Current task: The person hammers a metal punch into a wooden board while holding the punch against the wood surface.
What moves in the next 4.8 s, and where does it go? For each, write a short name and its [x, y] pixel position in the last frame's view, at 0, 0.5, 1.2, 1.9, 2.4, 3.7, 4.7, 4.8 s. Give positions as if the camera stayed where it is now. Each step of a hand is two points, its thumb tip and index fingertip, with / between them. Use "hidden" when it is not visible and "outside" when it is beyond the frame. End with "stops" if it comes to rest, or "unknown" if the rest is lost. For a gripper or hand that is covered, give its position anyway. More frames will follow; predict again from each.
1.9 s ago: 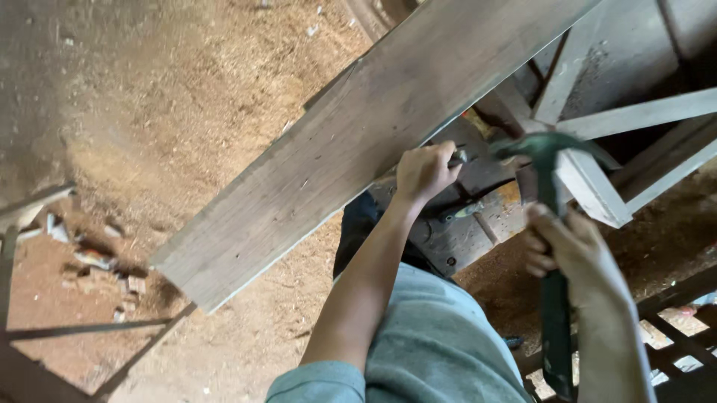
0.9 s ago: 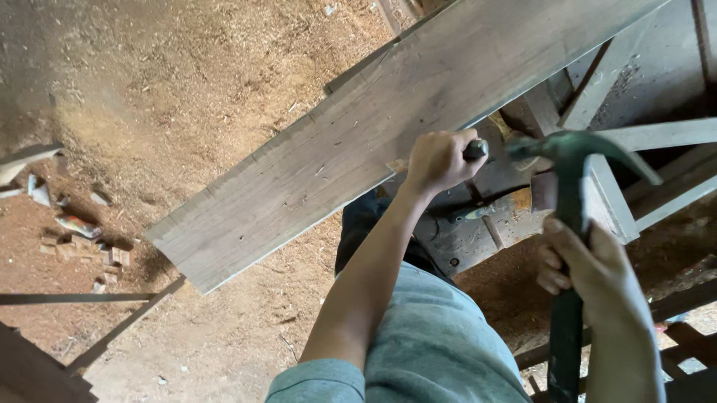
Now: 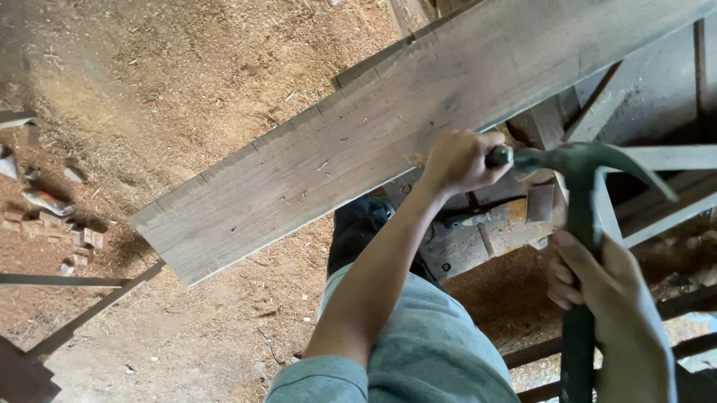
claw hammer with dark handle: [583, 218] [590, 217] [593, 208] [593, 207] [544, 209] [614, 192] [575, 198] [570, 202]
metal punch (chisel): [467, 159] [465, 159] [461, 158] [461, 159] [452, 159] [473, 139] [472, 154] [466, 154]
left hand: [506, 158]/[497, 165] [499, 161]/[494, 162] [495, 154]/[487, 158] [493, 153]/[481, 159] [484, 151]/[476, 155] [507, 132]/[497, 132] [507, 147]/[496, 148] [503, 148]/[493, 156]
right hand: [559, 239]/[561, 254] [560, 232]/[556, 244] [557, 225]/[560, 237] [562, 220]/[562, 232] [530, 225]/[534, 238] [588, 210]/[583, 223] [558, 215]/[560, 237] [558, 220]/[557, 235]

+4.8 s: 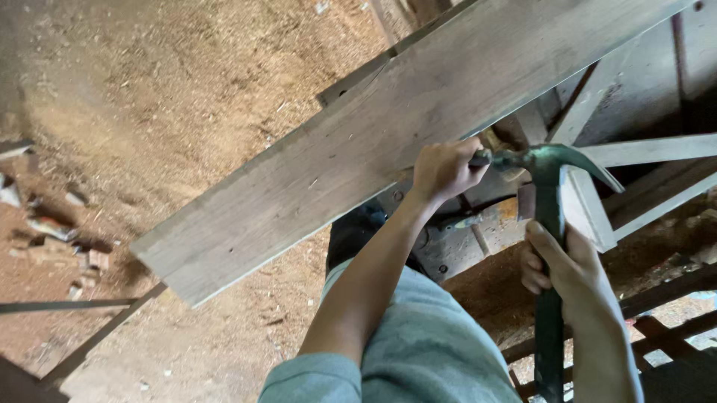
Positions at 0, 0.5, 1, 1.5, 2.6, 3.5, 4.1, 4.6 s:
claw hammer with dark handle: [548, 210] [584, 202] [543, 204] [553, 206] [580, 218] [496, 255] [527, 274] [509, 257]
metal punch (chisel): [450, 163] [451, 164] [448, 162] [447, 164] [443, 176] [421, 194] [413, 188] [412, 194]
left hand: [485, 157]/[477, 165] [482, 156]/[473, 160] [478, 152]/[470, 155] [481, 157]/[473, 150] [474, 166]/[466, 173] [450, 188]/[446, 182] [450, 191]/[445, 187] [443, 188]/[437, 182]
right hand: [538, 228]/[538, 243] [550, 214]/[548, 228] [536, 215]/[533, 234] [542, 221]/[539, 232] [557, 232]/[560, 245] [480, 267]/[484, 276] [503, 292]/[502, 298] [491, 272]/[496, 283]

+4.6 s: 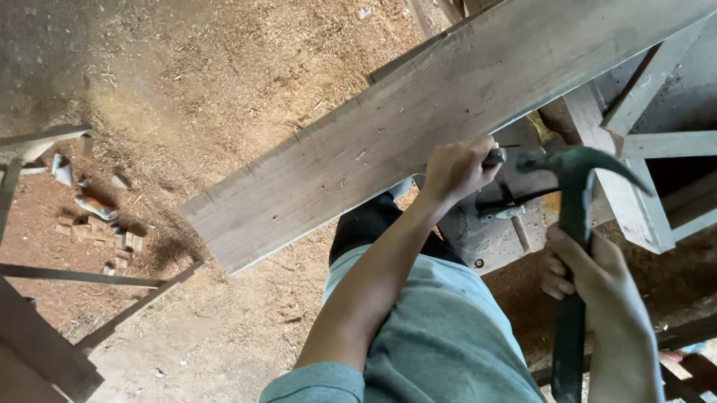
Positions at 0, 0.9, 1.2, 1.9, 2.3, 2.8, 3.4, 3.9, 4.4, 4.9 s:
claw hammer with dark handle: [575, 218] [550, 212] [598, 209] [544, 207] [544, 219] [587, 228] [577, 214] [598, 197] [582, 209] [555, 218]
metal punch (chisel): [465, 163] [448, 172] [463, 172] [443, 168] [443, 179] [468, 166] [472, 166] [477, 156] [456, 170] [451, 168]
left hand: [498, 157]/[492, 151] [483, 163]/[475, 162] [496, 164]/[489, 168] [478, 165]/[471, 172] [482, 169]/[474, 173] [506, 166]/[495, 170] [509, 163]/[497, 168] [507, 152]/[499, 147] [490, 166]/[483, 165] [483, 161]/[475, 163]
right hand: [554, 234]/[558, 247] [539, 229]/[539, 236] [582, 235]/[580, 245] [535, 228]/[544, 241] [534, 238]/[541, 248] [562, 252]/[564, 266] [559, 236]/[570, 257] [574, 213]/[577, 221] [564, 226]/[570, 234] [542, 240]/[547, 248]

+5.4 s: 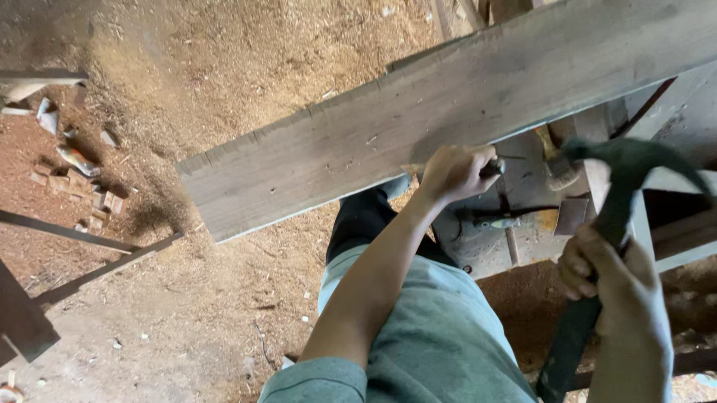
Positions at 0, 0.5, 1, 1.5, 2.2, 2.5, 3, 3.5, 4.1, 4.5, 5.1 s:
claw hammer with dark handle: [612, 221] [565, 222] [574, 231] [572, 220] [530, 231] [556, 220] [510, 225] [534, 231] [522, 214] [512, 227] [554, 231]
metal punch (chisel): [463, 168] [463, 170] [452, 169] [438, 170] [434, 172] [431, 169] [429, 174] [433, 172] [435, 172] [430, 173] [428, 169]
left hand: [499, 170]/[487, 169] [495, 169]/[485, 166] [487, 166]/[476, 166] [473, 164]/[465, 163] [465, 165]/[457, 166] [464, 172]/[456, 171] [461, 173]/[456, 173] [467, 163]/[458, 163] [466, 169]/[459, 171] [459, 167]/[456, 166] [461, 167]/[453, 165]
right hand: [574, 232]/[579, 240] [544, 235]/[552, 247] [551, 243]/[550, 253] [550, 237]/[554, 246] [500, 243]/[507, 252] [524, 235]/[525, 256] [499, 245]/[504, 259] [509, 242]/[515, 253] [509, 228]/[516, 238] [492, 242]/[497, 253] [527, 249]/[525, 254]

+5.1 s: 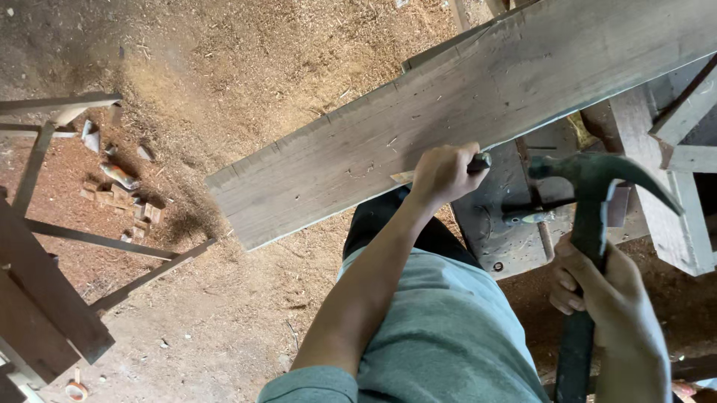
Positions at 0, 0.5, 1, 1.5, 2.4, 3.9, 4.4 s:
claw hammer with dark handle: [589, 229] [542, 210] [555, 214] [549, 213] [519, 211] [549, 260] [531, 260]
metal punch (chisel): [450, 169] [442, 168] [437, 169] [437, 168] [436, 171] [437, 189] [431, 185]
left hand: [484, 165]/[476, 163] [479, 159]/[469, 164] [472, 164]/[465, 162] [468, 159]/[462, 162] [469, 171]/[465, 171] [472, 188]/[462, 189] [467, 187]/[458, 183]
right hand: [560, 250]/[559, 254] [527, 226]/[533, 231] [528, 231]/[537, 248] [522, 235]/[525, 242] [501, 233]/[516, 246] [511, 266]/[514, 276] [506, 276]/[507, 285]

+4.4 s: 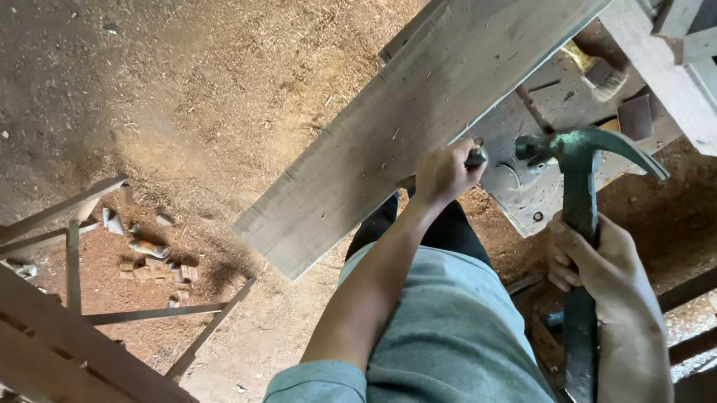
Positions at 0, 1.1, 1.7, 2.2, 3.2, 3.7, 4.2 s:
claw hammer with dark handle: [579, 207] [598, 204] [575, 204] [585, 200] [562, 215] [582, 212] [551, 204]
left hand: [485, 157]/[475, 156] [489, 154]/[481, 157] [489, 148]/[479, 150] [485, 153]/[474, 152] [482, 156]/[471, 157] [473, 164]/[463, 161] [487, 154]/[478, 159]
right hand: [559, 231]/[562, 239] [562, 228]/[566, 227] [544, 222]/[551, 228] [550, 217]/[554, 222] [539, 230]/[540, 232] [561, 241]/[562, 248] [536, 226]/[541, 231]

